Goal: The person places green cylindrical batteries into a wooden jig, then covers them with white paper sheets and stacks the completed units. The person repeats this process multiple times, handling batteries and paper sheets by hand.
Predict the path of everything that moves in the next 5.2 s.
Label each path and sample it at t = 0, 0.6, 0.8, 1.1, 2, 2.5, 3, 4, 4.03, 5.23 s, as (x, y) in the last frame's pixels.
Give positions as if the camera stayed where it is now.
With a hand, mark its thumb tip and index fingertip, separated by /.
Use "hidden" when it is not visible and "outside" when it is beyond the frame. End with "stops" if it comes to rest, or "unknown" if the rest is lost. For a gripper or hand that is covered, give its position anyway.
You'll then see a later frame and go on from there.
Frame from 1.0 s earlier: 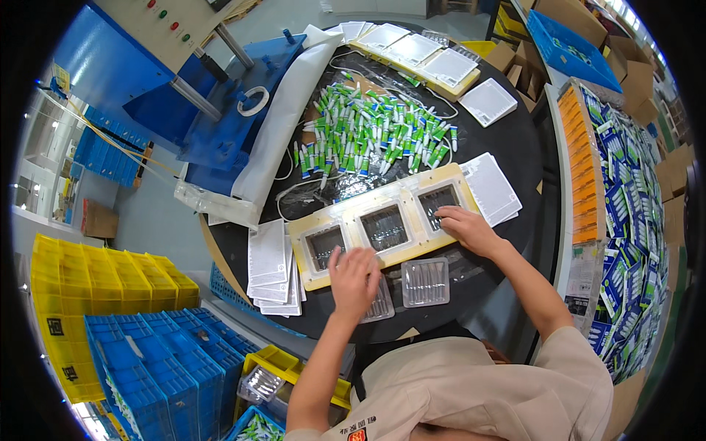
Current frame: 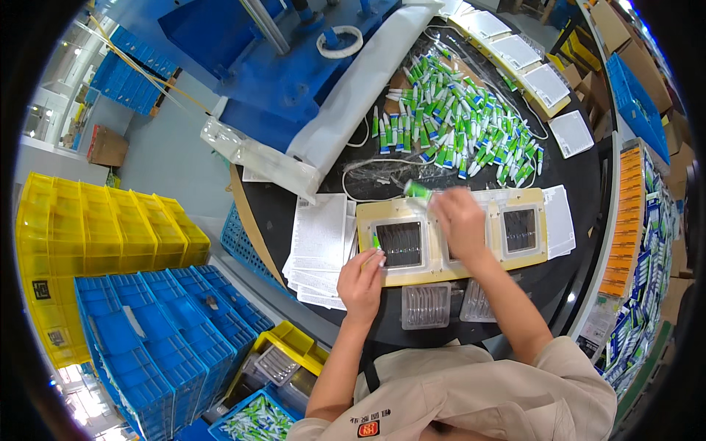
green and white tube: (420, 193) (392, 238) (390, 236) (391, 235) (395, 239) (395, 239) (395, 239) (395, 239) (395, 239) hidden
green and white tube: hidden hidden hidden hidden (383, 198) (402, 235) (403, 239) (403, 239) (403, 239) hidden
green and white tube: hidden hidden hidden hidden hidden hidden (426, 167) (418, 243) (418, 243) hidden
left hand: (380, 262)/(379, 252) (387, 270)/(390, 259) (383, 265)/(387, 248) (386, 264)/(389, 245) (379, 206)/(379, 190) (408, 259)/(406, 245) (416, 271)/(413, 245) (399, 214)/(396, 197) (399, 195)/(396, 185) (442, 226)/(446, 212)
right hand: (433, 206)/(433, 197) (397, 260)/(398, 247) (395, 258)/(396, 244) (399, 255)/(397, 244) (423, 256)/(415, 240) (423, 196)/(423, 189) (420, 172)/(420, 162) (444, 172)/(441, 163) (445, 158)/(441, 150) (454, 166)/(460, 164)

